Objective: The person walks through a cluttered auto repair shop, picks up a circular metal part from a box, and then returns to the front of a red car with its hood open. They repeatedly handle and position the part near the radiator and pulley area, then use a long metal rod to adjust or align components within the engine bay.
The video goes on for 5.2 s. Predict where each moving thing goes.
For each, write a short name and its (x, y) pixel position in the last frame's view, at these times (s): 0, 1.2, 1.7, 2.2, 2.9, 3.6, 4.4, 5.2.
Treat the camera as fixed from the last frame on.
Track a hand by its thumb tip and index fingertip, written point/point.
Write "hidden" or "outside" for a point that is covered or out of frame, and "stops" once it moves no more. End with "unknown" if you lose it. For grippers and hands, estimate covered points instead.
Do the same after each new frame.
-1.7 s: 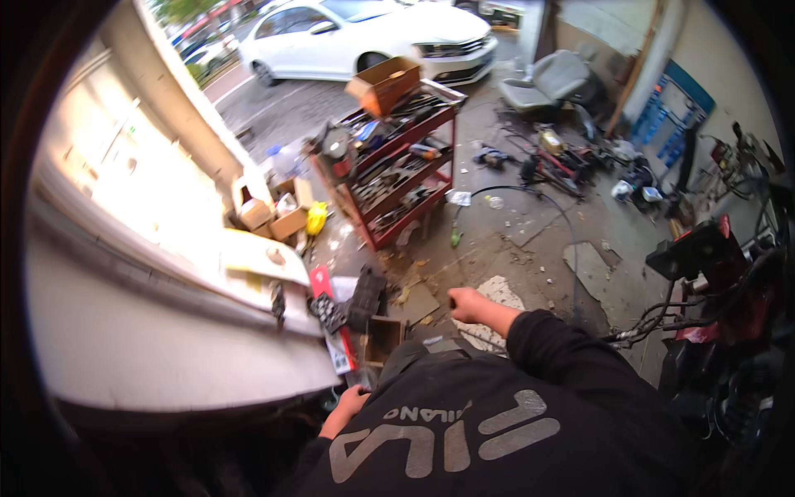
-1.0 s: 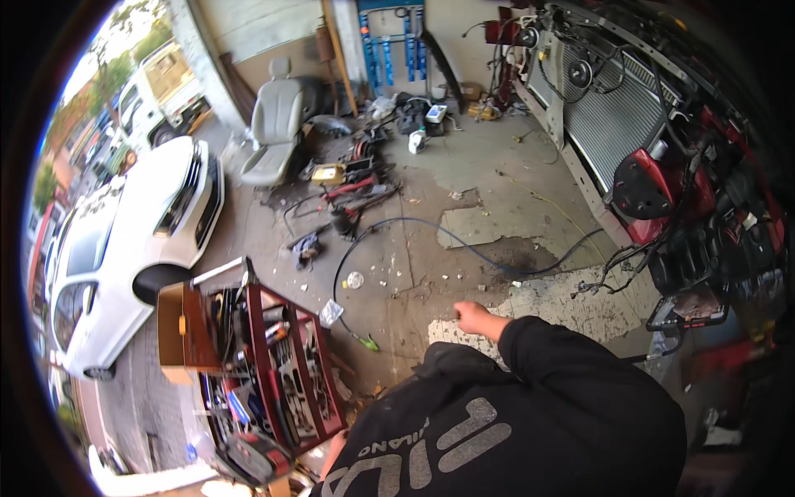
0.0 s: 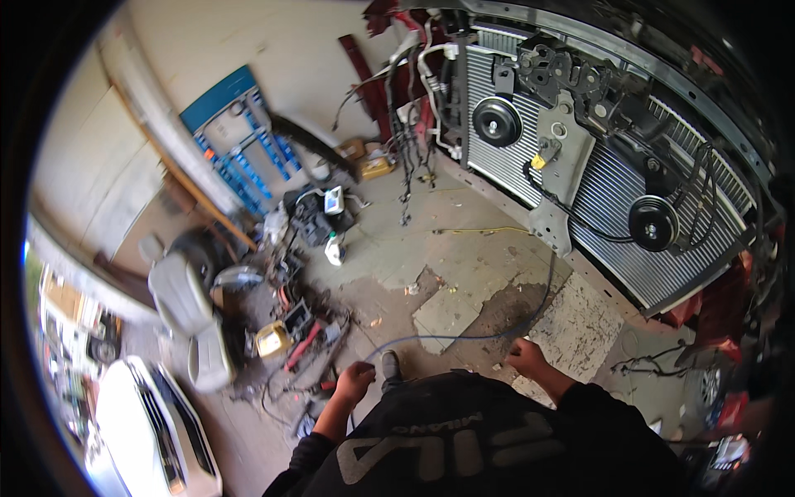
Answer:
round black car horn with bracket: (496, 122) (477, 109) (466, 95) (461, 93) (473, 107) (467, 98) (478, 124) (513, 147)
left hand: (373, 371)/(374, 368) (482, 124)/(498, 117) (477, 117)/(490, 105) (471, 123)/(492, 104) (468, 138)/(498, 108) (455, 127)/(490, 98) (468, 153)/(502, 121) (511, 175)/(540, 151)
right hand: (507, 358)/(512, 353) (493, 371)/(501, 373) (527, 178)/(531, 176) (521, 107)/(530, 95) (531, 119)/(543, 107) (525, 118)/(537, 111) (525, 113)/(532, 100) (522, 103)/(518, 80)

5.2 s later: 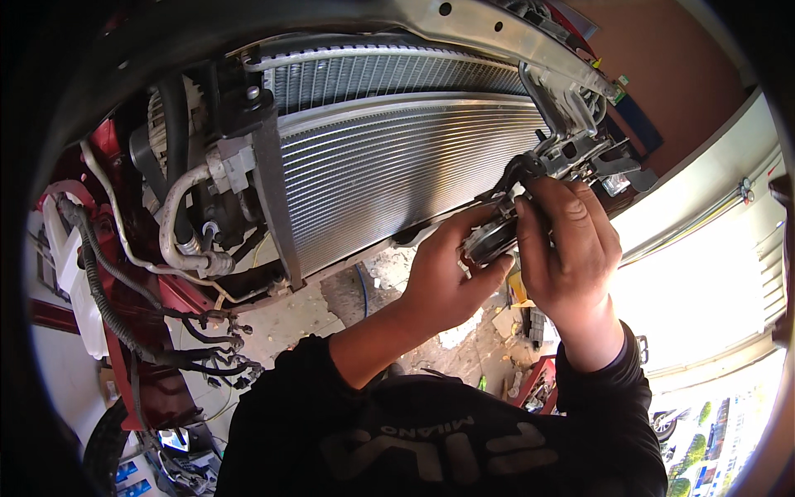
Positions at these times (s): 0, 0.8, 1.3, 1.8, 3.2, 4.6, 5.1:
round black car horn with bracket: (492, 240) (483, 231) (474, 230) (460, 232) hidden (500, 236) (500, 236)
round black car horn with wire: (575, 184) (575, 184) (575, 184) (575, 184) (575, 184) (547, 178) (552, 179)
left hand: (507, 262)/(493, 213) (496, 238)/(481, 206) (490, 236)/(469, 204) (465, 233)/(449, 195) (462, 233)/(456, 223) (405, 314)/(395, 300) (462, 301)/(457, 287)
right hand: (529, 202)/(536, 181) (516, 191)/(530, 183) (492, 189)/(526, 184) (504, 219)/(523, 188) (487, 196)/(510, 192) (532, 194)/(570, 161) (542, 198)/(574, 166)

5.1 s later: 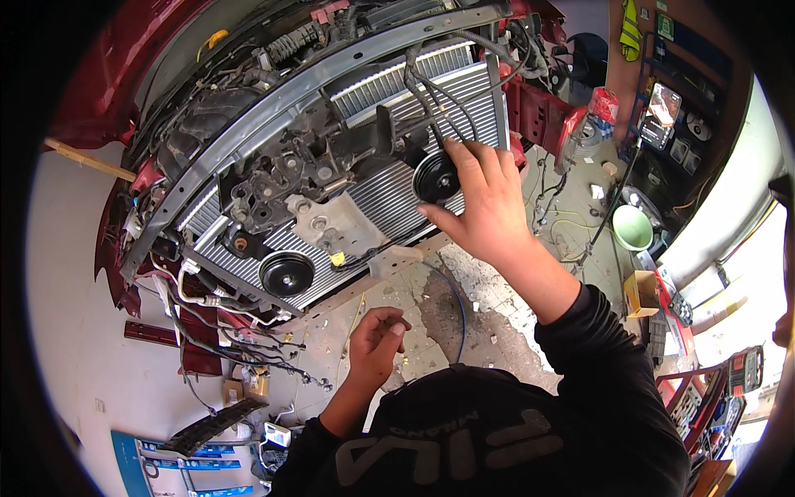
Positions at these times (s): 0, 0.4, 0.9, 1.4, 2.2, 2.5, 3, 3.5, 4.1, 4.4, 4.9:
round black car horn with wire: (437, 176) (435, 181) (453, 146) (446, 142) (448, 145) (451, 151) (452, 160) (462, 137) (472, 147) (475, 150) (478, 155)
left hand: (399, 328)/(399, 314) (402, 337)/(402, 327) (398, 339)/(399, 331) (397, 340)/(398, 332) (374, 349)/(373, 339) (272, 322)/(259, 309) (282, 284)/(271, 270) (284, 280)/(278, 267) (296, 274)/(296, 258) (301, 266)/(304, 251) (307, 274)/(299, 264)
right hand: (432, 204)/(457, 145) (476, 161)/(470, 163) (474, 125)/(462, 130) (468, 113)/(465, 128) (488, 112)/(485, 138) (482, 122)/(473, 126) (483, 132)/(466, 142) (484, 98)/(466, 109) (494, 114)/(477, 128) (496, 122)/(480, 135) (500, 134)/(483, 147)

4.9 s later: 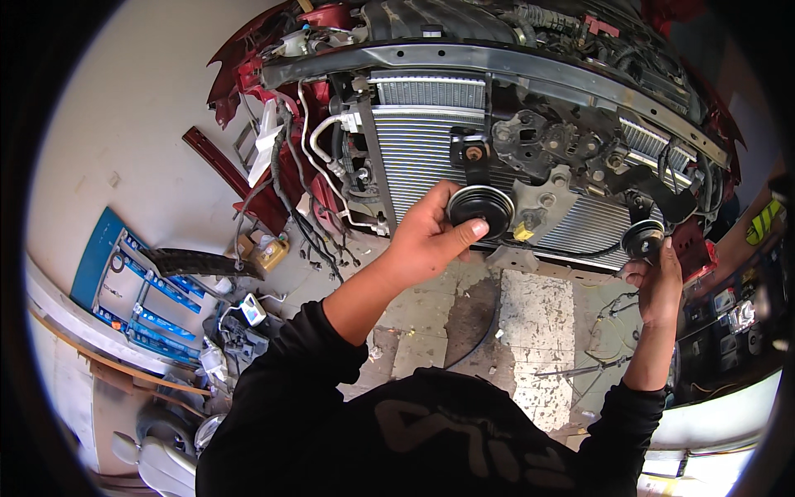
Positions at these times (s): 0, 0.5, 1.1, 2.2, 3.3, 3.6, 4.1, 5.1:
round black car horn with bracket: (481, 212) (505, 217) (502, 221) (511, 223) (498, 218) (499, 220) (495, 220) (477, 213)
small rusty mounting nut: (473, 154) (473, 154) (473, 154) (473, 154) (473, 162) (478, 164) (488, 169) hidden
left hand: (482, 223)/(472, 206) (494, 253)/(496, 206) (465, 259)/(494, 202) (480, 264)/(507, 216) (503, 235)/(508, 197) (503, 237)/(510, 202) (504, 235)/(508, 194) (492, 233)/(500, 199)
right hand: (668, 239)/(647, 236) (538, 270)/(560, 247) (474, 231)/(531, 191) (473, 231)/(534, 196) (486, 168)/(506, 162) (498, 172)/(518, 164) (493, 175)/(511, 169) (485, 184)/(488, 170)

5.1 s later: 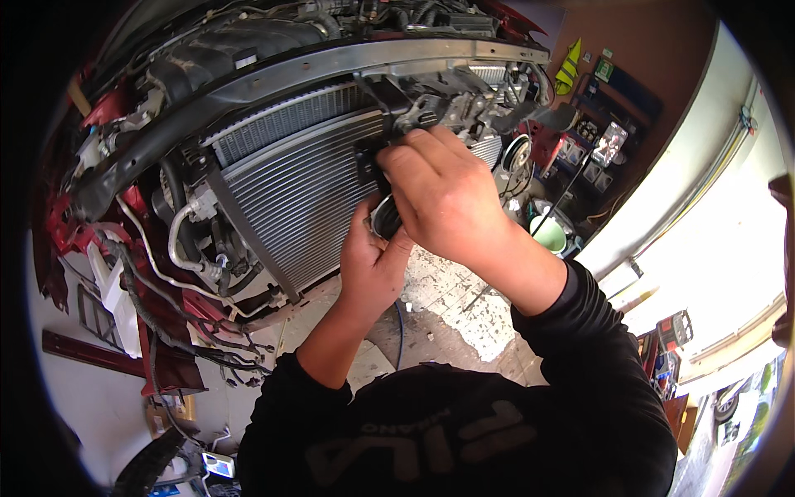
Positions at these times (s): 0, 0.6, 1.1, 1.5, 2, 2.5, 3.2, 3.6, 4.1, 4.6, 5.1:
round black car horn with bracket: (386, 217) (373, 221) (373, 221) (399, 213) (377, 229) (363, 226) (347, 216) (344, 211) (340, 226) (366, 235) (406, 217)
left hand: (411, 226)/(391, 193) (405, 227)/(381, 190) (406, 225)/(382, 189) (418, 226)/(400, 202) (393, 242)/(372, 211) (375, 247)/(354, 219) (362, 234)/(340, 201) (363, 224)/(335, 188) (363, 227)/(330, 200) (381, 238)/(348, 216) (419, 225)/(399, 212)
right hand: (396, 185)/(399, 170) (391, 192)/(391, 171) (390, 192)/(390, 171) (427, 186)/(427, 172) (427, 198)/(425, 174) (423, 206)/(413, 165) (419, 214)/(414, 160) (423, 223)/(420, 165) (405, 262)/(397, 232) (420, 276)/(415, 250) (440, 262)/(437, 241)

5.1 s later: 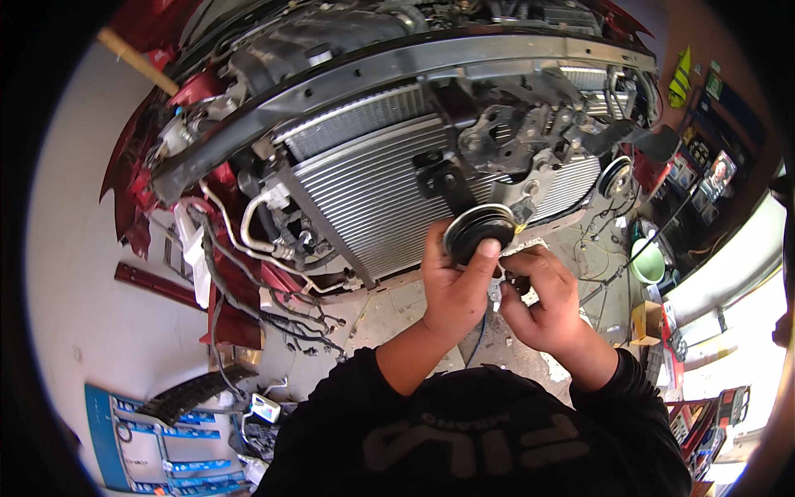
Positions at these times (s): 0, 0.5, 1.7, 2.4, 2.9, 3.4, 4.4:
round black car horn with bracket: (479, 234) (467, 241) (432, 262) (434, 301) (416, 289) (443, 282) (494, 240)
left hand: (491, 245)/(474, 226) (485, 247)/(460, 222) (450, 279)/(416, 227) (453, 322)/(433, 261) (406, 298)/(415, 273) (420, 302)/(454, 266) (483, 250)/(476, 228)
right hand: (508, 286)/(507, 266) (522, 260)/(516, 222) (492, 276)/(517, 175) (500, 285)/(521, 216) (512, 301)/(507, 307) (457, 314)/(465, 278) (511, 252)/(513, 239)

